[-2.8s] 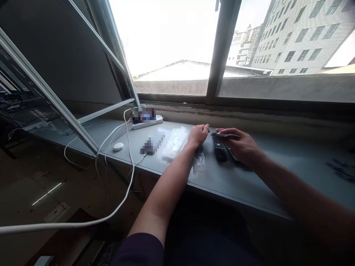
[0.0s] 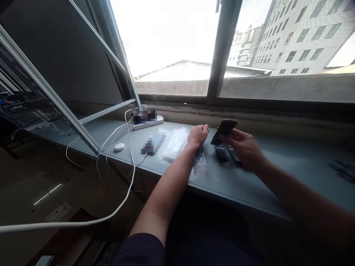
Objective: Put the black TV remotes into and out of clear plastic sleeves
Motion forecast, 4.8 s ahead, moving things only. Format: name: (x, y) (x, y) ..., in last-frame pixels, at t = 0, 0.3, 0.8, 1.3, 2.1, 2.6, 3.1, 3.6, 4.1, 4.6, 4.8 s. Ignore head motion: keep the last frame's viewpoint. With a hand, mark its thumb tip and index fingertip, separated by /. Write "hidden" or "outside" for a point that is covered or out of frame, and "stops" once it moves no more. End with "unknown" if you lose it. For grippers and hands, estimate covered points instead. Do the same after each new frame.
black TV remote: (224, 132) (218, 141) (215, 144) (212, 149) (211, 150) hidden hidden hidden (210, 153) stops
black TV remote: hidden hidden hidden hidden hidden hidden hidden (212, 149) (221, 141) (225, 142) (225, 143)
clear plastic sleeve: (200, 159) (200, 159) (200, 159) (200, 159) (200, 159) (201, 158) (200, 157) (212, 151) (222, 142) (227, 144) (227, 145)
left hand: (207, 125)/(209, 133) (208, 123)/(211, 131) (214, 126)/(216, 128) (213, 131)/(213, 131) (209, 129)/(209, 135) (207, 132)/(207, 133) (205, 137)/(205, 135) (206, 127)/(206, 120) (212, 121)/(207, 115) (213, 119)/(216, 127) (213, 120)/(223, 128)
right hand: (219, 136)/(218, 131) (214, 138)/(216, 132) (214, 141)/(211, 138) (216, 145)/(211, 142) (210, 150)/(206, 145) (210, 150)/(204, 149) (210, 151)/(206, 147) (214, 142)/(211, 133) (219, 140)/(216, 136) (218, 140)/(217, 141) (217, 141)/(217, 143)

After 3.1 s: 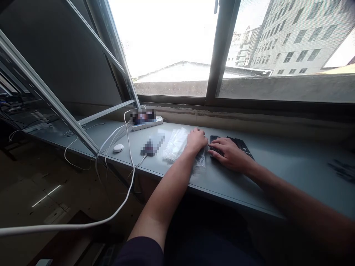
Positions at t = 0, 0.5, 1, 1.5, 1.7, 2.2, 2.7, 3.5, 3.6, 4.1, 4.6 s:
black TV remote: hidden (211, 150) (221, 142) (225, 143) (224, 143) (224, 143) (225, 145) (225, 144) (226, 144) (226, 147) (228, 148)
clear plastic sleeve: (200, 157) (212, 151) (222, 143) (227, 145) (227, 146) (226, 145) (226, 146) (223, 141) (223, 140) (219, 137) (218, 134)
left hand: (204, 138)/(204, 135) (205, 128)/(206, 121) (211, 121)/(207, 115) (213, 120)/(215, 128) (212, 121)/(223, 128) (212, 119)/(220, 121) (215, 122)/(225, 127) (216, 120)/(222, 130) stops
right hand: (209, 152)/(205, 147) (214, 142)/(210, 134) (219, 141)/(215, 136) (217, 141)/(217, 142) (217, 141)/(216, 144) (217, 142)/(215, 143) (218, 141)/(214, 144) (218, 140)/(216, 141) stops

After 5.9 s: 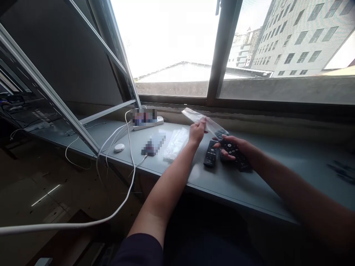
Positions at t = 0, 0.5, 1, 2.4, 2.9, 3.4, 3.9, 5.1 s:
black TV remote: (232, 151) (234, 145) (236, 145) (235, 146) (236, 146) (233, 148) (228, 135) (228, 136)
clear plastic sleeve: (205, 123) (202, 124) (204, 124) (176, 143) stops
left hand: (206, 118)/(210, 121) (200, 117)/(205, 116) (201, 116)/(205, 116) (179, 138)/(173, 128) (181, 127)/(175, 129) (230, 126)/(231, 125) (208, 120)/(214, 125) (212, 131)/(214, 130)
right hand: (221, 136)/(216, 139) (224, 132)/(219, 131) (226, 131)/(220, 132) (224, 133)/(216, 136) (229, 130)/(218, 137) (231, 126)/(223, 140) (228, 131)/(220, 134) (229, 131)/(221, 131)

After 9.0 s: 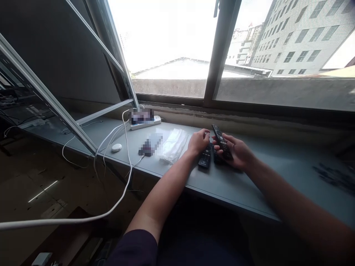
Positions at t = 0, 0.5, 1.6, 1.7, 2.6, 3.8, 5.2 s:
black TV remote: (222, 142) (224, 141) (222, 141) (222, 140) (223, 142) (220, 141) (200, 143)
left hand: (208, 134)/(211, 133) (208, 134)/(211, 132) (208, 134)/(211, 133) (208, 134)/(211, 134) (209, 134)/(211, 134) (213, 127)/(217, 139) (201, 131)/(196, 124)
right hand: (221, 136)/(216, 134) (223, 136)/(215, 133) (222, 135)/(215, 134) (222, 134)/(215, 135) (222, 136)/(214, 135) (218, 138)/(218, 134) (211, 141)/(211, 145)

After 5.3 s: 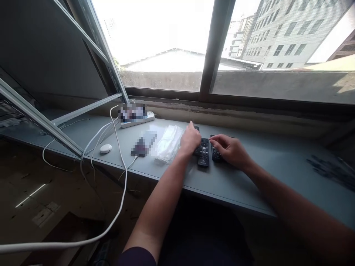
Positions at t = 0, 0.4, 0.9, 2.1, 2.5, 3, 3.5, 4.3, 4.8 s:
black TV remote: (204, 153) (204, 153) (205, 152) (206, 147) (203, 146) stops
black TV remote: (196, 140) (194, 148) (197, 151) (196, 146) (194, 145) stops
left hand: (195, 129)/(192, 123) (196, 136)/(196, 133) (200, 139)/(205, 134) (215, 168)/(211, 147) (211, 162)/(212, 147) (210, 159)/(210, 145) (211, 159)/(210, 145) (189, 135)/(191, 129) (169, 136)/(169, 137)
right hand: (209, 141)/(209, 142) (213, 142)/(212, 142) (216, 143)/(215, 141) (220, 159)/(216, 144) (214, 162)/(211, 144) (213, 161)/(209, 143) stops

